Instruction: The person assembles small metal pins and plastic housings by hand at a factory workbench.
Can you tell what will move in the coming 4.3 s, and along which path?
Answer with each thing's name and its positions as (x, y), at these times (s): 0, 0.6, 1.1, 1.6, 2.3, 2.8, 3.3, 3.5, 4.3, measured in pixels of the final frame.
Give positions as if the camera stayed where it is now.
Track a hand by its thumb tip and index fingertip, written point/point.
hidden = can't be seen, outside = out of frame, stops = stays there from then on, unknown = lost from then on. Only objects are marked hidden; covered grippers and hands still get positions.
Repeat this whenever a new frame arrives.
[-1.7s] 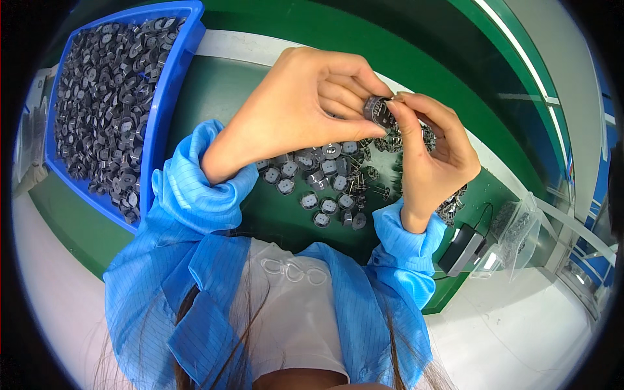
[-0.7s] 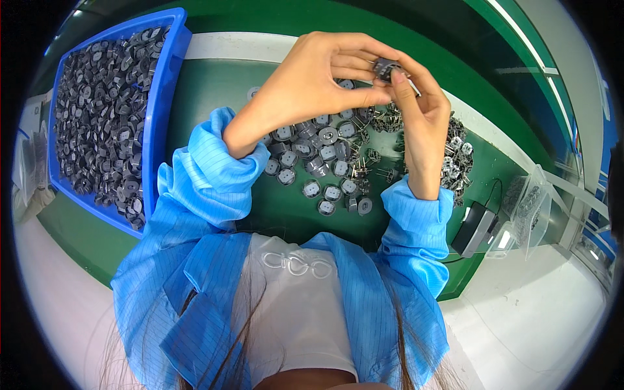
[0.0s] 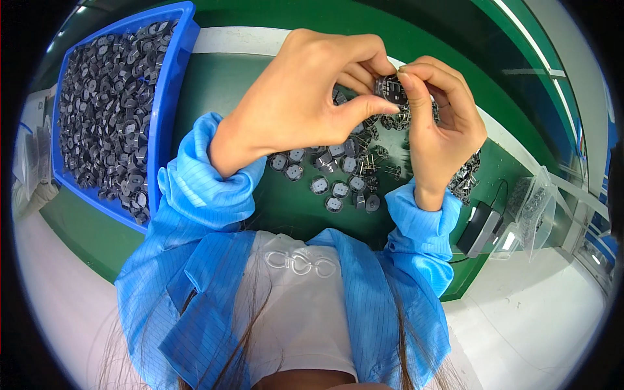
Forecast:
gray plastic housing: (387, 89) (377, 93) (377, 94) (251, 9) stops
round board with metal pins: (396, 91) (384, 97) (384, 97) (251, 7) stops
gray plastic housing: hidden hidden hidden (354, 82) (388, 80) (396, 69) (393, 86) (392, 87) (390, 94)
round board with metal pins: hidden hidden hidden hidden (401, 81) (411, 70) (400, 89) (399, 90) (401, 99)
left hand: (380, 105)/(382, 75) (368, 104)/(393, 79) (370, 107)/(395, 83) (322, 20)/outside (375, 93)/(392, 68) (387, 85)/(406, 57) (380, 93)/(393, 74) (379, 92)/(391, 75) (383, 108)/(394, 83)
right hand: (397, 75)/(410, 61) (385, 97)/(378, 70) (382, 92)/(373, 75) (407, 100)/(405, 87) (407, 71)/(403, 63) (417, 79)/(425, 60) (411, 87)/(417, 75) (409, 87)/(415, 75) (405, 91)/(407, 78)

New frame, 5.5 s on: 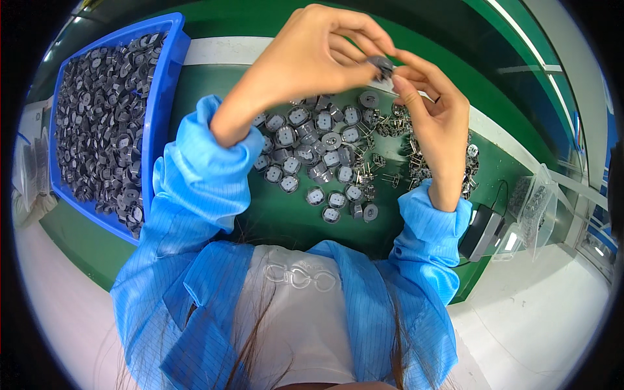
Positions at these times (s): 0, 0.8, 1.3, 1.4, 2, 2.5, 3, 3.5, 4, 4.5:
gray plastic housing: (379, 66) (242, 16) (242, 16) (242, 16) (242, 16) (242, 16) (242, 16) hidden hidden hidden
round board with metal pins: (384, 73) (242, 14) (242, 14) (242, 14) (242, 14) (242, 14) (242, 14) hidden hidden hidden
gray plastic housing: (369, 98) (370, 100) (366, 62) (368, 64) (375, 66) (384, 76) (390, 82) (391, 86) (398, 85) (397, 85)
round board with metal pins: hidden hidden hidden hidden (393, 106) (401, 81) (397, 80) (401, 88) (408, 85) (428, 93)
left hand: (363, 63)/(377, 46) (355, 108)/(375, 99) (368, 78)/(372, 58) (368, 78)/(376, 57) (371, 80)/(383, 53) (380, 93)/(396, 63) (382, 99)/(395, 72) (379, 98)/(392, 76) (393, 100)/(402, 77) (387, 104)/(398, 78)
right hand: (400, 81)/(398, 62) (415, 100)/(406, 89) (398, 110)/(397, 97) (398, 109)/(399, 98) (394, 103)/(393, 94) (397, 88)/(398, 66) (406, 80)/(412, 69) (409, 86)/(415, 79) (413, 87)/(420, 78) (429, 89)/(433, 80)

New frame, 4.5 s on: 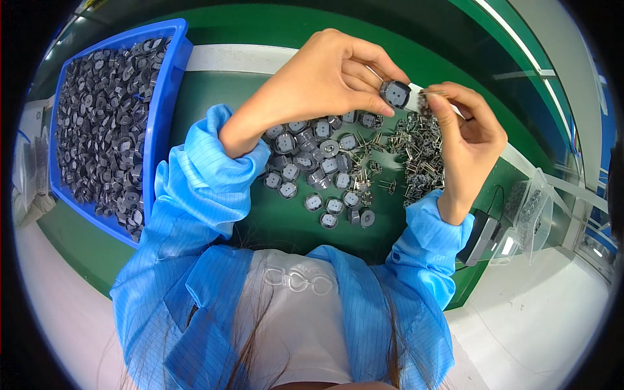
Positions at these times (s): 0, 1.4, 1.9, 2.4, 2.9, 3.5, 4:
gray plastic housing: (395, 94) (343, 36) (296, 35) (296, 35) (251, 35) (364, 86) (376, 91)
round board with metal pins: (424, 100) (346, 37) (297, 33) (297, 33) (253, 34) (369, 89) (383, 97)
round board with metal pins: hidden (322, 67) (324, 68) (368, 81) (381, 80) hidden hidden
left hand: (385, 112)/(395, 86) (335, 37)/(344, 28) (273, 27)/(289, 12) (315, 97)/(333, 84) (268, 39)/(263, 19) (353, 86)/(363, 69) (361, 117)/(390, 59)
right hand: (425, 97)/(429, 88) (401, 88)/(408, 63) (345, 95)/(320, 71) (364, 87)/(367, 75) (386, 80)/(386, 66) (376, 82)/(355, 89) (378, 95)/(359, 86)

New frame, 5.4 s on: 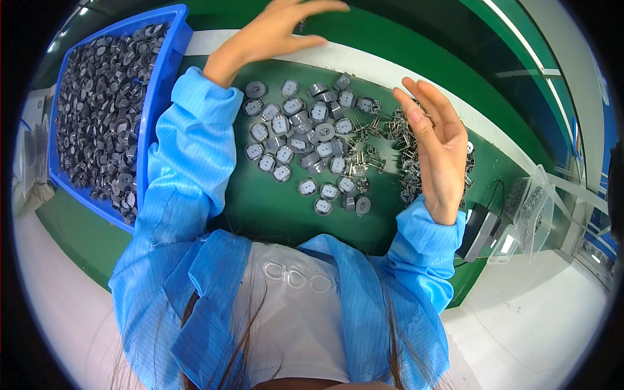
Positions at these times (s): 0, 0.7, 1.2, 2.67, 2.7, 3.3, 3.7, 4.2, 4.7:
gray plastic housing: (342, 82) (374, 103) (390, 139) (385, 133) (386, 131) hidden hidden hidden hidden
round board with metal pins: hidden (415, 127) (397, 144) (388, 137) (389, 136) hidden hidden hidden hidden
gray plastic housing: (347, 98) (347, 98) (347, 98) (347, 98) (347, 98) (347, 98) (360, 99) (370, 116) (383, 140)
left hand: (319, 33)/(342, 6) (361, 116)/(385, 97) (378, 150)/(396, 129) (373, 148)/(394, 135) (375, 141)/(391, 126) (339, 33)/(344, 25) (358, 99)/(365, 82) (382, 111)/(391, 98) (379, 148)/(400, 128)
right hand: (411, 109)/(418, 82) (412, 131)/(422, 120) (401, 143)/(411, 136) (391, 139)/(402, 118) (387, 140)/(398, 116) (381, 136)/(380, 122) (396, 138)/(400, 132) (392, 142)/(400, 135) (407, 140)/(422, 127)

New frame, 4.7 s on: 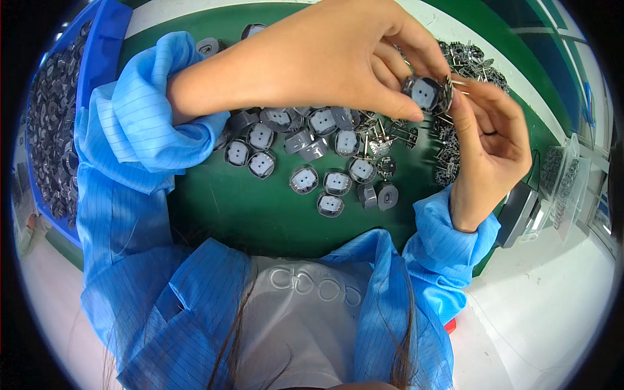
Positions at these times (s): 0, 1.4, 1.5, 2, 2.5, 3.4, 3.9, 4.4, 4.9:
gray plastic housing: (423, 94) (420, 70) hidden hidden hidden hidden hidden hidden hidden
round board with metal pins: (447, 95) (426, 74) hidden hidden hidden hidden hidden hidden hidden
gray plastic housing: hidden hidden (351, 47) (351, 47) (351, 47) (351, 47) (381, 25) (419, 82) (415, 92)
round board with metal pins: hidden hidden hidden (419, 104) (432, 99) (430, 80) (443, 99) (443, 100) (423, 100)
left hand: (412, 109)/(442, 76) (402, 66)/(420, 54) outside (371, 15)/outside outside outside (363, 36)/(392, 23) (398, 111)/(425, 81) (406, 115)/(404, 70)
right hand: (449, 96)/(468, 77) (423, 90)/(428, 62) (406, 107)/(415, 83) (431, 103)/(434, 87) (453, 96)/(443, 78) (442, 91)/(436, 69) (450, 91)/(443, 61) (441, 102)/(455, 81) (429, 99)/(445, 88)

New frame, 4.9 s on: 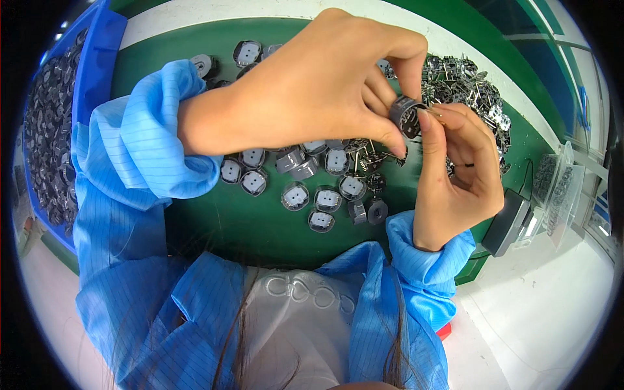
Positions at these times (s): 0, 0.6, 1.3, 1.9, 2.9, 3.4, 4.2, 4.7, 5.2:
gray plastic housing: (405, 115) (407, 115) (413, 116) (413, 122) (407, 98) hidden hidden hidden hidden
round board with metal pins: (413, 121) (418, 116) (427, 123) (421, 128) (410, 106) hidden hidden hidden hidden
gray plastic housing: (386, 67) (386, 67) (386, 67) (386, 67) (386, 67) (386, 67) (361, 55) (396, 110) (402, 115)
round board with metal pins: hidden hidden hidden hidden hidden hidden (435, 114) (412, 113) (414, 117)
left hand: (396, 137)/(395, 92) (400, 133)/(407, 100) (399, 133)/(410, 103) (399, 138)/(412, 107) (411, 118)/(443, 85) outside (364, 73)/(377, 57) (401, 133)/(449, 86) (395, 137)/(417, 104)
right hand: (419, 119)/(436, 109) (425, 116)/(441, 111) (435, 119)/(446, 112) (436, 125)/(445, 116) (414, 107)/(420, 81) (405, 94)/(395, 72) (433, 108)/(432, 80) (427, 109)/(436, 98) (424, 109)/(433, 99)

